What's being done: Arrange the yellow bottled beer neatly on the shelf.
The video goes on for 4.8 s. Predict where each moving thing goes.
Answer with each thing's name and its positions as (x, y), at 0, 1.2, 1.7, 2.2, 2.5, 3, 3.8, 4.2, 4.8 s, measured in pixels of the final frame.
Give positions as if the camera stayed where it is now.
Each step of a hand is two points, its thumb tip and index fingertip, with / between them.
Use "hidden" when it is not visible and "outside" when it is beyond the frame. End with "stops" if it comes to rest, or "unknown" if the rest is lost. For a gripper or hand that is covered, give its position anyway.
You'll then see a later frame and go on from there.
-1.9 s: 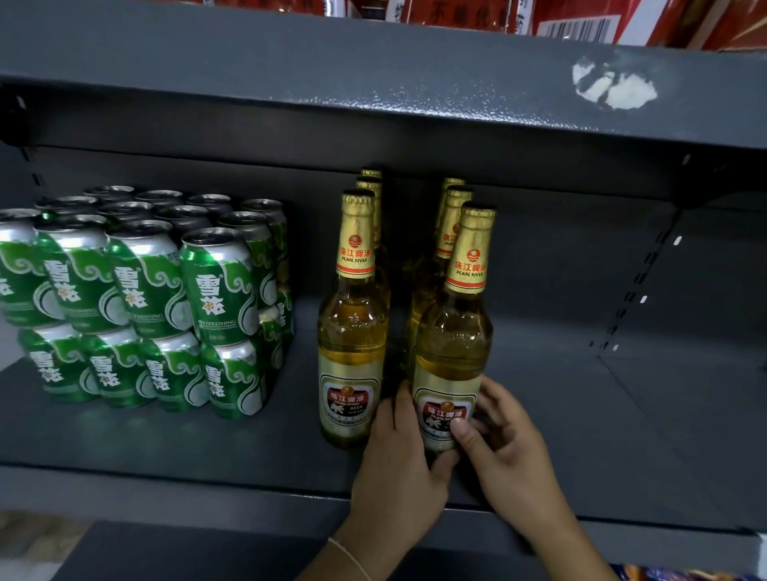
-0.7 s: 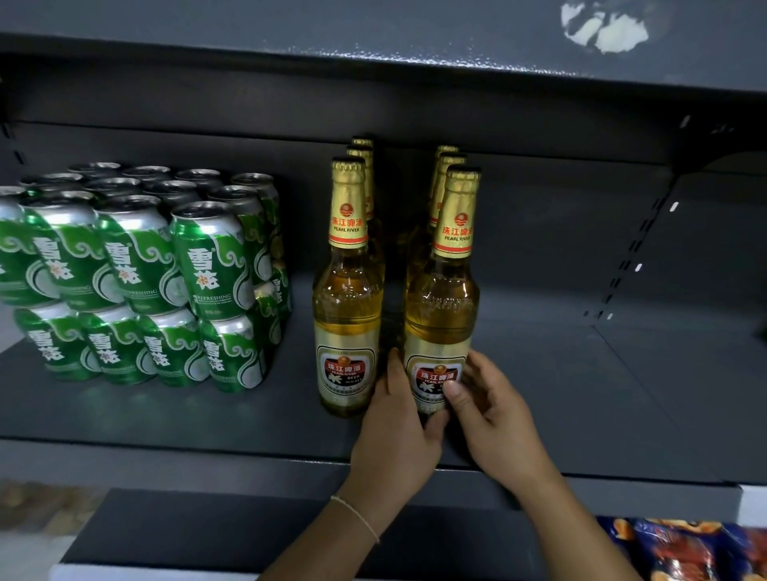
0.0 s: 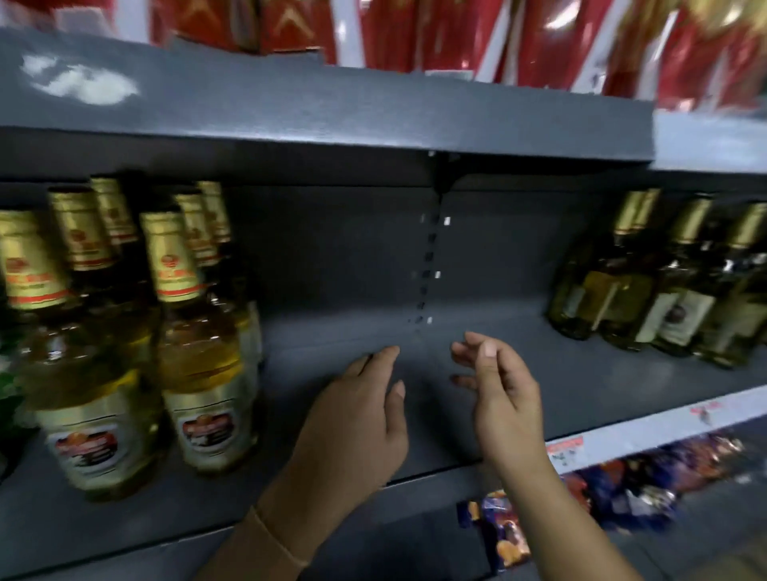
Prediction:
yellow beer bottle with gold foil neck: (593, 278) (607, 270) (592, 277) (456, 294) (377, 299) (311, 293) stops
left hand: (405, 375)/(402, 327) (579, 274)/(568, 248) (532, 296)/(537, 263) (410, 307)/(415, 280) (352, 319)/(356, 294) (325, 343)/(273, 291) (321, 366)/(278, 317) (315, 370)/(277, 319) (309, 382)/(264, 335)
right hand: (485, 349)/(462, 340) (598, 232)/(608, 234) (571, 256)/(568, 253) (434, 267)/(438, 267) (365, 266)/(370, 269) (303, 252)/(305, 246) (317, 302)/(318, 277) (323, 347)/(320, 306) (326, 351)/(330, 309)

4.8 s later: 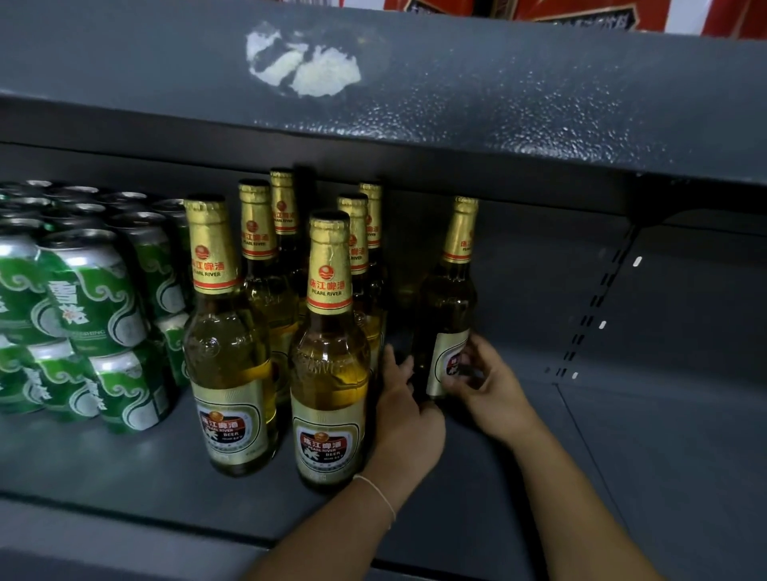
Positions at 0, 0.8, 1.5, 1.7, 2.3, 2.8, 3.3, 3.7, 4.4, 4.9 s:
yellow beer bottle with gold foil neck: (446, 311) (440, 305) (437, 304) (436, 304) (437, 303) (431, 299) stops
left hand: (422, 415)/(386, 349) (426, 412)/(407, 351) (423, 410)/(415, 352) (426, 412)/(415, 356) (426, 411)/(420, 360) (487, 415)/(482, 358) outside outside outside (718, 365)/(710, 341)
right hand: (446, 383)/(458, 335) (421, 394)/(442, 338) (419, 393)/(439, 345) (420, 393)/(441, 345) (415, 390)/(439, 345) (497, 379)/(501, 343) outside outside outside (742, 427)/outside

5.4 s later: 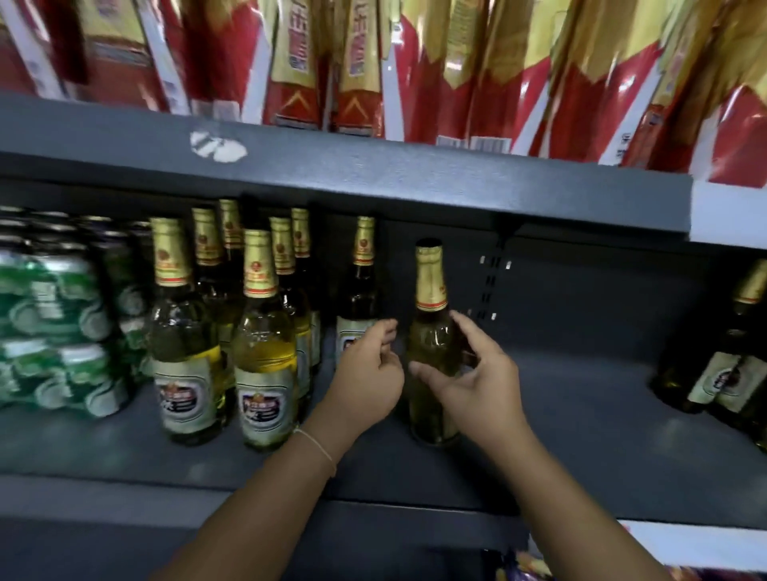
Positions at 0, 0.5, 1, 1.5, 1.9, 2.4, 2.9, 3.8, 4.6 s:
yellow beer bottle with gold foil neck: (433, 350) (351, 339) (349, 333) (358, 330) (360, 333) (363, 334) (362, 329) (356, 325) (354, 325)
left hand: (390, 352)/(396, 322) (325, 380)/(344, 339) (353, 401)/(339, 349) (356, 398)/(328, 349) (358, 391)/(328, 350) (348, 391)/(327, 357) (337, 409)/(325, 363) (337, 412)/(319, 365) (338, 415)/(315, 367)
right hand: (409, 371)/(441, 313) (342, 356)/(366, 310) (339, 354)/(364, 311) (358, 387)/(374, 355) (370, 389)/(377, 357) (366, 394)/(378, 360) (361, 406)/(375, 365) (355, 403)/(372, 361) (354, 402)/(370, 361)

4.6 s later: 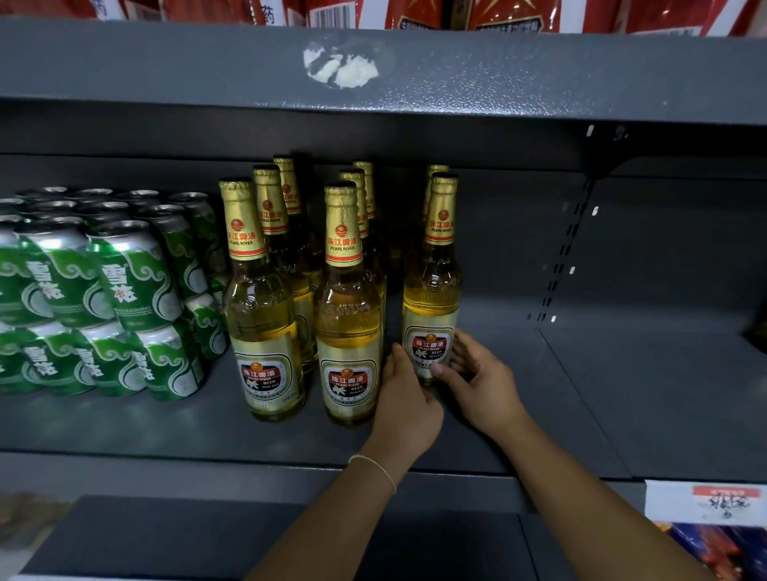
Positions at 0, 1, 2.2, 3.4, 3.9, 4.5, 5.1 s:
yellow beer bottle with gold foil neck: hidden outside outside (534, 330) (448, 330) (443, 325) (442, 323)
left hand: (423, 385)/(391, 337) outside outside (451, 326)/(463, 299) (413, 356)/(438, 323) (420, 412)/(434, 356) (410, 424)/(404, 365)
right hand: (436, 371)/(446, 327) outside outside (491, 324)/(512, 272) (422, 325)/(438, 278) (429, 411)/(462, 354) (440, 406)/(451, 363)

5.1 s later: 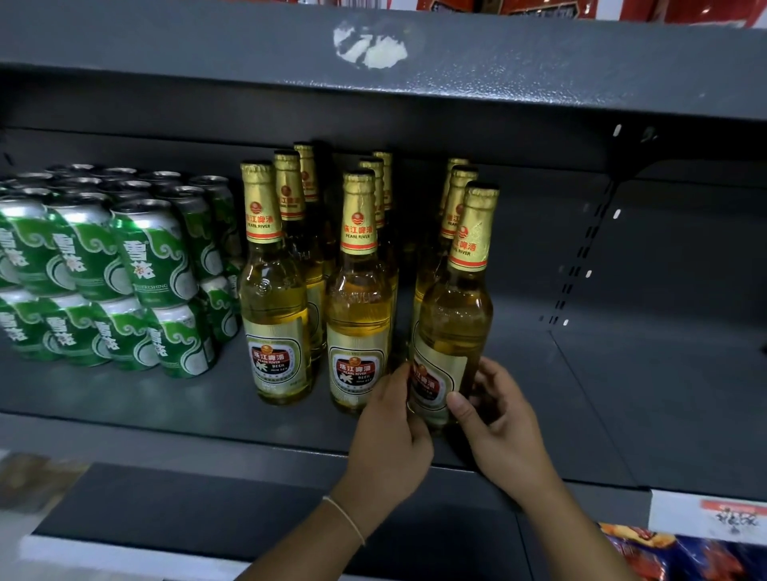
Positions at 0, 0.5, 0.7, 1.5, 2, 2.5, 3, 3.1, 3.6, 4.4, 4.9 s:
left hand: (414, 417)/(411, 358) (413, 416)/(404, 359) (413, 412)/(400, 351) (413, 411)/(403, 356) (412, 412)/(401, 356) (412, 413)/(397, 356) (413, 415)/(396, 356) (412, 413)/(397, 357) (524, 394)/(527, 354) outside outside
right hand: (446, 401)/(460, 359) (439, 408)/(459, 356) (445, 404)/(461, 359) (437, 413)/(449, 353) (436, 410)/(449, 350) (437, 411)/(448, 351) (434, 411)/(448, 352) (434, 407)/(448, 350) (576, 366)/(562, 344) outside outside

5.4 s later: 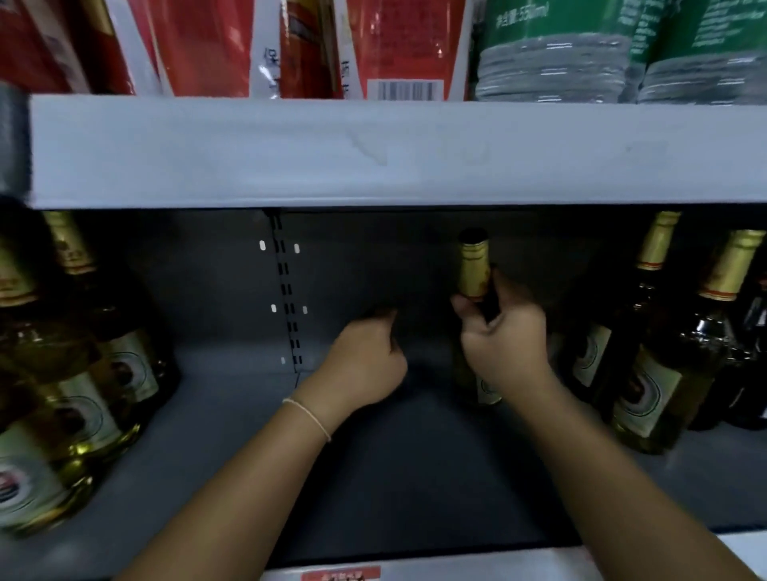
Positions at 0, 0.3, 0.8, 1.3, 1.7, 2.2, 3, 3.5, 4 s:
yellow beer bottle with gold foil neck: (477, 329) (354, 352) (193, 357) (167, 336) (175, 324) (178, 323) (199, 318) (196, 313) (191, 312)
left hand: (396, 337)/(407, 310) (303, 356)/(312, 337) (174, 381)/(187, 335) (161, 393)/(135, 339) (177, 385)/(136, 337) (188, 403)/(145, 349) (175, 410)/(166, 366) (175, 408)/(167, 365) (180, 407)/(180, 365)
right hand: (457, 297)/(469, 281) (333, 325)/(347, 330) (160, 331)/(174, 336) (145, 300)/(147, 281) (155, 278)/(171, 268) (172, 304)/(177, 279) (209, 409)/(217, 359) (195, 404)/(213, 361) (194, 401)/(206, 359)

